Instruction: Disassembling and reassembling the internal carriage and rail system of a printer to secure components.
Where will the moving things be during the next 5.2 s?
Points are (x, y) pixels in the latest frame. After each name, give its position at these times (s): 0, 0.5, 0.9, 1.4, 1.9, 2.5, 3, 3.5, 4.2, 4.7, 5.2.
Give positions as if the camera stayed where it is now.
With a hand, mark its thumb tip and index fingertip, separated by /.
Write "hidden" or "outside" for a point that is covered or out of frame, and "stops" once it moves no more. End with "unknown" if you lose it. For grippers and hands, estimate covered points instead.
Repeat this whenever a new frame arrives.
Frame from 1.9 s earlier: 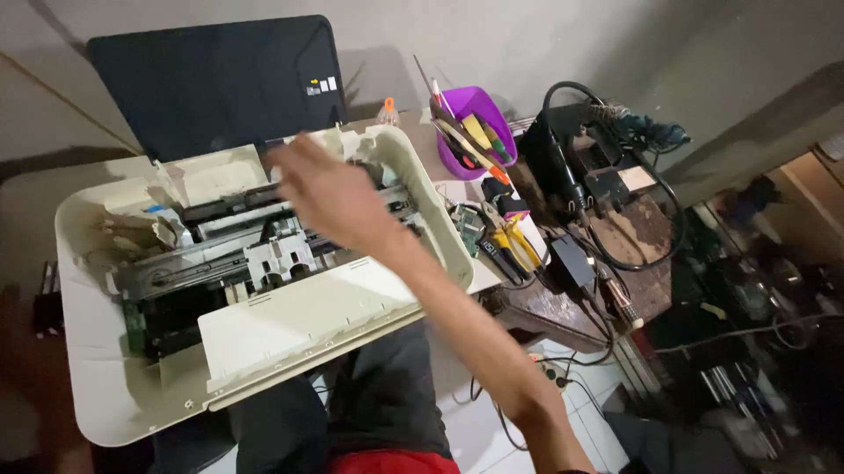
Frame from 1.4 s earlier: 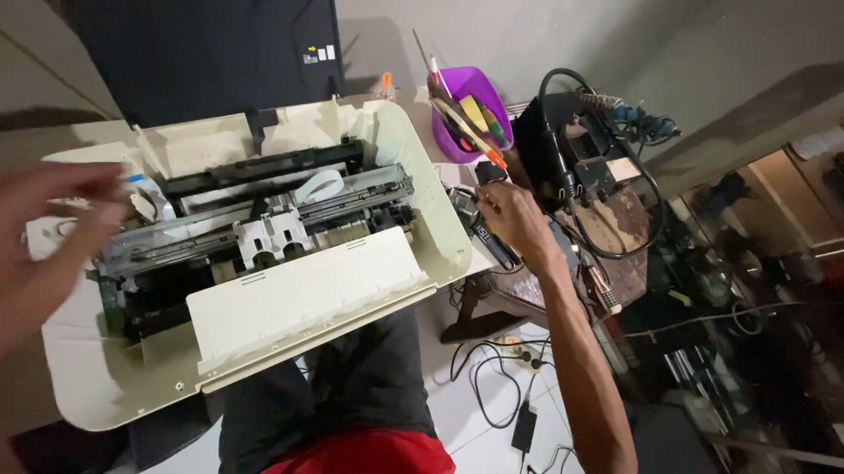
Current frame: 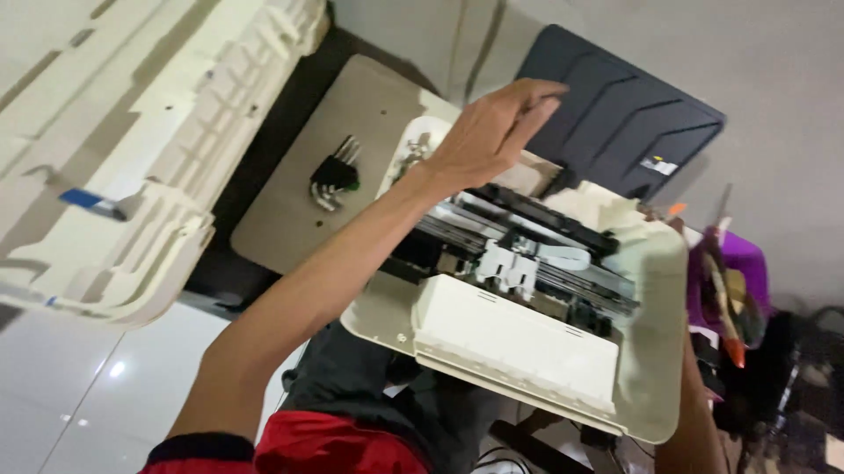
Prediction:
orange screwdriver bit holder: hidden (682, 212) (628, 229) (575, 246) (572, 263) (572, 263) (572, 263) (571, 253) (569, 240) (571, 223) (566, 191)
clear plastic cover with orange tip: (662, 216) (727, 206) (687, 215) (622, 237) (664, 293) (585, 363) stops
small red-handled screwdriver: hidden hidden hidden hidden hidden hidden hidden (622, 256) (654, 247) (644, 229) (638, 251)
left hand: (549, 108)/(566, 92) (555, 121)/(564, 106) (588, 260)/(607, 194) (582, 272)/(612, 225) (563, 286)/(588, 257) (564, 284)/(591, 256) (558, 290)/(588, 255) (553, 276)/(583, 247) (549, 262)/(578, 236) (555, 251)/(582, 214) (562, 222)/(584, 177)
right hand: (571, 195)/(569, 184) (704, 218)/(701, 215) (612, 228)/(656, 207) (584, 256)/(616, 224) (614, 316)/(661, 268) (565, 389)/(589, 340) (639, 321)/(612, 302) (617, 259)/(621, 250) (704, 231)/(696, 225) (661, 232)/(654, 223) (619, 240)/(636, 220)

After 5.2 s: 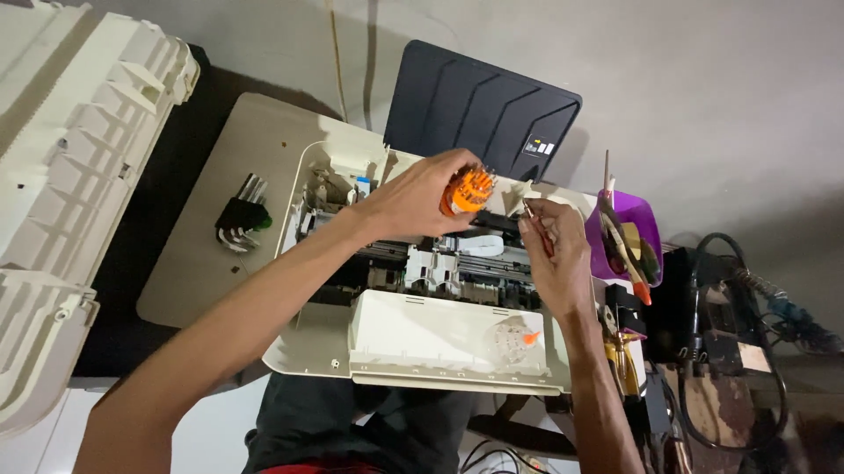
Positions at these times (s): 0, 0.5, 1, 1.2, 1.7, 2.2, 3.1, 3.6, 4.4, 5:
orange screwdriver bit holder: (468, 191) (433, 123) (255, 79) (260, 122) (283, 144) (268, 150) stops
small red-handled screwdriver: (541, 230) (541, 234) (533, 236) (530, 235) (537, 229) (380, 189) (335, 182) (336, 183) (331, 183) (327, 184)
left hand: (470, 220)/(479, 176) (442, 153)/(432, 109) (270, 100)/(244, 67) (277, 139)/(246, 104) (289, 168)/(268, 138) (278, 149)/(267, 124) (334, 187)/(346, 175) (333, 189)/(341, 177) (330, 189)/(327, 184) (319, 186)/(314, 198)
right hand: (523, 224)/(533, 204) (525, 224)/(533, 209) (521, 232)/(524, 215) (518, 232)/(522, 214) (524, 220)/(529, 210) (362, 201)/(378, 175) (351, 195)/(352, 191) (348, 198)/(351, 195) (340, 186)/(346, 195) (337, 188)/(352, 208)

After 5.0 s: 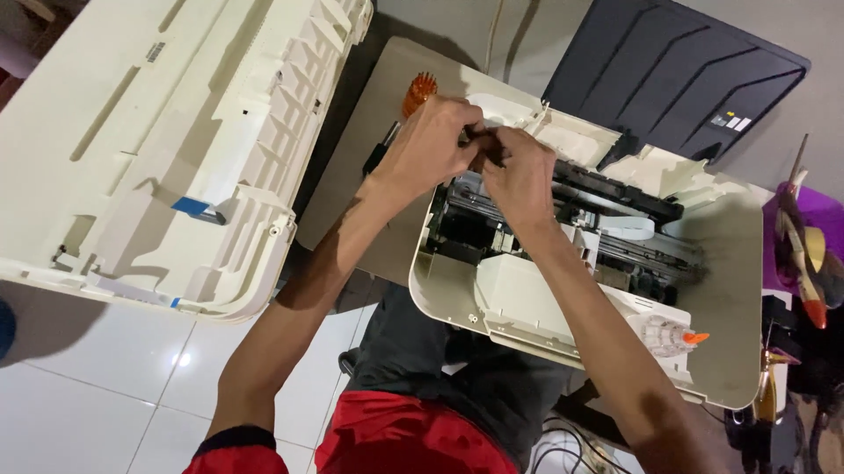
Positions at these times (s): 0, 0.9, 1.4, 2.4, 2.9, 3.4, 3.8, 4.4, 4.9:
small red-handled screwdriver: (479, 137) (489, 143) (487, 145) (485, 144) (483, 153) (490, 145) stops
right hand: (484, 142)/(496, 165) (495, 148)/(495, 170) (492, 152)/(484, 161) (487, 149)/(491, 166) (483, 141)/(488, 158) (486, 145)/(491, 143) (492, 162)/(495, 168) (492, 159)/(490, 149) (490, 161)/(478, 159)

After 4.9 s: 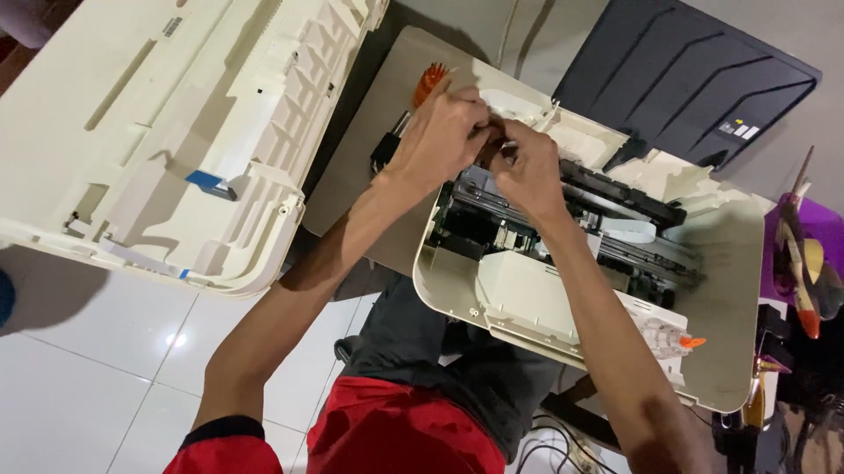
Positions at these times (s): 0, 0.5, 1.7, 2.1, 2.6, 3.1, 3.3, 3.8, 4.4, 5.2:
left hand: (485, 124)/(481, 132) (486, 133)/(499, 125) (490, 133)/(490, 135) (491, 135)/(492, 130) (485, 127)/(486, 129) (488, 131)/(473, 129) (501, 150)/(484, 139) (488, 136)/(488, 138) (485, 134)/(495, 132) (489, 126)/(481, 126)
right hand: (499, 154)/(488, 151) (508, 157)/(497, 120) (491, 140)/(498, 120) (494, 150)/(496, 109) (486, 142)/(498, 116) (488, 154)/(493, 130) (501, 152)/(496, 125) (487, 145)/(502, 134) (491, 149)/(487, 145) (495, 157)/(486, 142)

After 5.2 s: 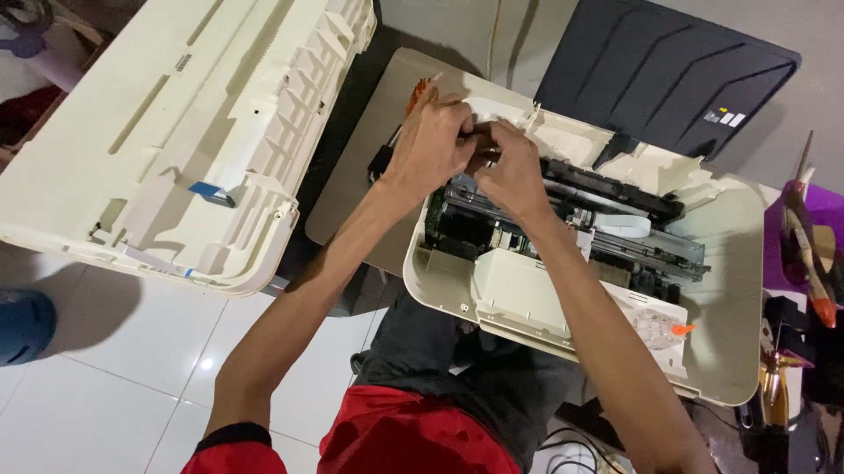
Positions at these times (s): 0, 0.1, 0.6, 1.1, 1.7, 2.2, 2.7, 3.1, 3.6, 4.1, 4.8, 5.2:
left hand: (471, 133)/(463, 133) (472, 135)/(462, 139) (472, 139)/(468, 138) (474, 144)/(484, 142) (463, 140)/(462, 135) (473, 144)/(481, 134) (471, 141)/(475, 146) (472, 140)/(471, 141) (472, 143)/(466, 138) (469, 132)/(472, 140) (477, 137)/(466, 132) (463, 136)/(464, 143)
right hand: (480, 162)/(470, 148) (485, 159)/(479, 155) (482, 158)/(469, 118) (486, 151)/(481, 132) (465, 144)/(480, 137) (474, 149)/(474, 142) (472, 148)/(480, 142) (478, 151)/(474, 150) (468, 147)/(478, 140) (472, 155)/(473, 125) (470, 154)/(468, 142) (465, 150)/(473, 137)

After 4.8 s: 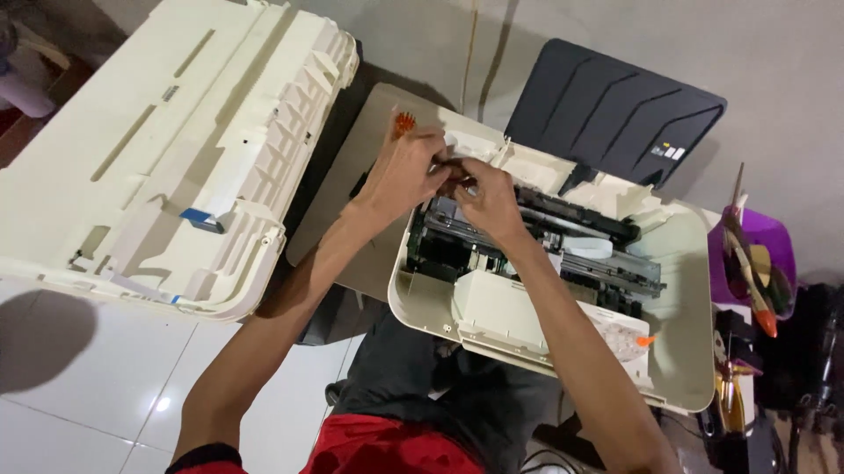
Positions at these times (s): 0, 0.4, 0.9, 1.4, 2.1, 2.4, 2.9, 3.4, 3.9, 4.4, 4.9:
left hand: (458, 166)/(448, 161) (445, 164)/(446, 170) (449, 164)/(449, 165) (451, 165)/(449, 169) (446, 167)/(455, 165) (451, 168)/(450, 174) (458, 161)/(454, 166) (446, 180)/(449, 177) (442, 181)/(452, 162) (433, 177)/(454, 149) (430, 176)/(445, 170)
right hand: (450, 181)/(448, 169) (446, 177)/(453, 164) (460, 183)/(452, 175) (459, 177)/(463, 177) (449, 181)/(450, 167) (453, 176)/(456, 171) (466, 182)/(456, 182) (467, 173)/(460, 171) (466, 185)/(459, 181) (456, 173)/(472, 180) (470, 182)/(475, 187)

